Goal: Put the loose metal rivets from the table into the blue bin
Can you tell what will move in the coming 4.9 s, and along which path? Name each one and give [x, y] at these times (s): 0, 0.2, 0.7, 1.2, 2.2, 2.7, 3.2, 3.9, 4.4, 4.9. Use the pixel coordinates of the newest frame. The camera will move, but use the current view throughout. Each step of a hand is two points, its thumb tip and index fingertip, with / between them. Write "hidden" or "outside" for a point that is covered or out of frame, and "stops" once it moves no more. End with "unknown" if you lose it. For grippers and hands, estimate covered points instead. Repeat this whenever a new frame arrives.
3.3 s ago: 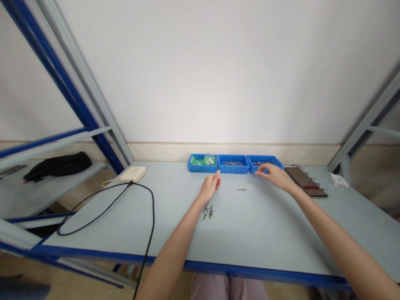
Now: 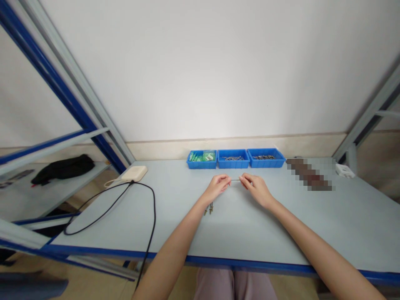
metal rivet: hidden hidden hidden [210, 198] [232, 181] stops
left hand: [233, 177]/[230, 185] [233, 179]/[234, 185] [226, 172]/[229, 179] [203, 161]/[207, 169] [230, 180]/[229, 187] [229, 177]/[228, 183] stops
right hand: [240, 177]/[244, 187] [241, 177]/[241, 183] [243, 171]/[245, 180] [250, 160]/[252, 161] [235, 180]/[235, 183] [237, 178]/[237, 187] [236, 180]/[237, 186] [237, 180]/[241, 187] [236, 182]/[237, 188] [236, 181]/[236, 188]

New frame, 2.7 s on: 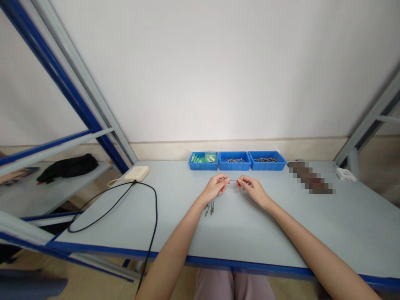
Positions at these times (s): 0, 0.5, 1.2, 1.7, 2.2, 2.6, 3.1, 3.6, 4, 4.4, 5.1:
metal rivet: hidden hidden hidden hidden hidden hidden hidden [212, 210] [230, 181] stops
left hand: [231, 179]/[229, 185] [231, 177]/[230, 184] [232, 178]/[229, 187] [232, 177]/[229, 184] [231, 177]/[230, 184] [229, 175]/[227, 189] [211, 164]/[212, 178] [213, 166]/[214, 179] [229, 180]/[226, 189] stops
right hand: [238, 180]/[238, 189] [237, 182]/[238, 188] [238, 182]/[242, 189] [237, 184]/[238, 189] [237, 183]/[237, 190] [244, 175]/[249, 184] [261, 157]/[264, 160] [215, 209]/[216, 208] [234, 180]/[234, 183] [234, 180]/[235, 181] [236, 178]/[237, 186]

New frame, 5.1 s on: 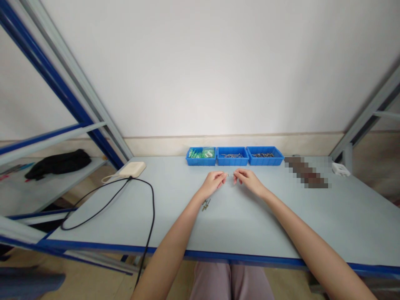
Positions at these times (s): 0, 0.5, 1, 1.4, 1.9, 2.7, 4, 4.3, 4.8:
metal rivet: hidden hidden hidden hidden hidden [219, 190] [229, 174] stops
left hand: [227, 173]/[224, 183] [227, 171]/[225, 181] [226, 170]/[223, 180] [227, 171]/[225, 181] [214, 161]/[216, 175] [218, 165]/[218, 173] [228, 171]/[225, 177] [226, 170]/[221, 180] [226, 170]/[220, 179]
right hand: [234, 173]/[235, 181] [234, 173]/[236, 181] [233, 173]/[236, 181] [231, 178]/[235, 184] [265, 149]/[267, 156] [223, 186]/[224, 188] [233, 175]/[234, 179] [232, 175]/[235, 183] [232, 176]/[233, 183]

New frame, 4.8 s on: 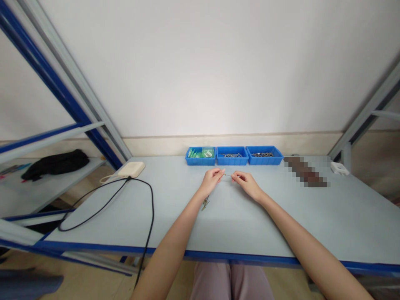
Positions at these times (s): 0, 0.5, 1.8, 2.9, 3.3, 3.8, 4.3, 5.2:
metal rivet: hidden hidden [215, 202] [229, 179] stops
left hand: [226, 170]/[219, 179] [225, 168]/[218, 179] [216, 164]/[213, 177] [230, 177]/[227, 183] [229, 175]/[228, 181] [229, 174]/[227, 178] [227, 171]/[225, 176] [223, 168]/[221, 181]
right hand: [232, 175]/[233, 183] [233, 177]/[235, 184] [217, 196]/[219, 198] [233, 179]/[233, 181] [235, 175]/[235, 180] [236, 175]/[235, 179] [235, 174]/[234, 179] [236, 175]/[236, 182]

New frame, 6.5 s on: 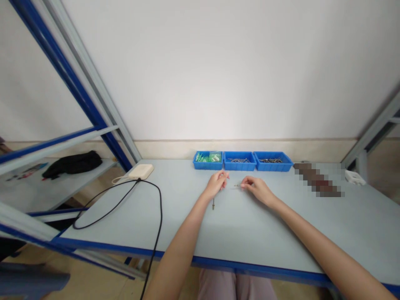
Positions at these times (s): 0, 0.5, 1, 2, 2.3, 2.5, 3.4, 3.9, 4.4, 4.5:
metal rivet: [238, 186] [240, 181] [239, 179] [239, 179] [239, 180] [239, 179] [238, 180] [238, 181] [238, 182] [245, 171]
left hand: [229, 172]/[229, 180] [238, 178]/[237, 188] [236, 178]/[235, 184] [236, 177]/[235, 183] [237, 177]/[232, 186] [238, 177]/[234, 183] [237, 177]/[233, 183] [237, 177]/[233, 187] [235, 174]/[231, 187] [231, 171]/[230, 184]
right hand: [240, 186]/[240, 189] [243, 180]/[242, 181] [243, 180]/[242, 186] [242, 180]/[241, 182] [243, 179]/[243, 186] [243, 179]/[242, 182] [242, 182]/[242, 188] [242, 181]/[243, 188] [244, 180]/[246, 187] [251, 169]/[252, 177]

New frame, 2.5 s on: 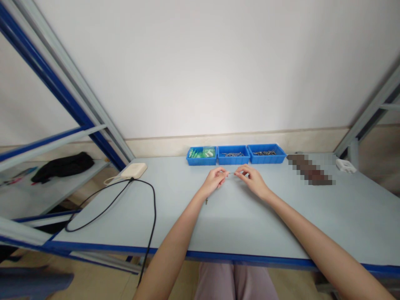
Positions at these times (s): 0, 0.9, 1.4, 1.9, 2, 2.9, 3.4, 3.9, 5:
metal rivet: [231, 173] [231, 174] [231, 175] [231, 176] [237, 165] hidden hidden hidden hidden
metal rivet: [206, 201] [206, 201] [206, 201] [206, 201] [206, 201] [206, 201] [211, 188] [232, 180] [232, 176]
left hand: [230, 171]/[227, 178] [229, 171]/[226, 178] [230, 171]/[226, 181] [227, 169]/[224, 182] [223, 166]/[223, 178] [207, 159]/[208, 170] [211, 161]/[211, 171] [233, 178]/[231, 187] [230, 173]/[226, 182]
right hand: [236, 173]/[235, 176] [235, 176]/[235, 182] [235, 175]/[236, 182] [236, 174]/[239, 181] [243, 163]/[244, 171] [213, 203]/[213, 198] [213, 188]/[213, 189] [232, 179]/[233, 180] [236, 174]/[238, 182]

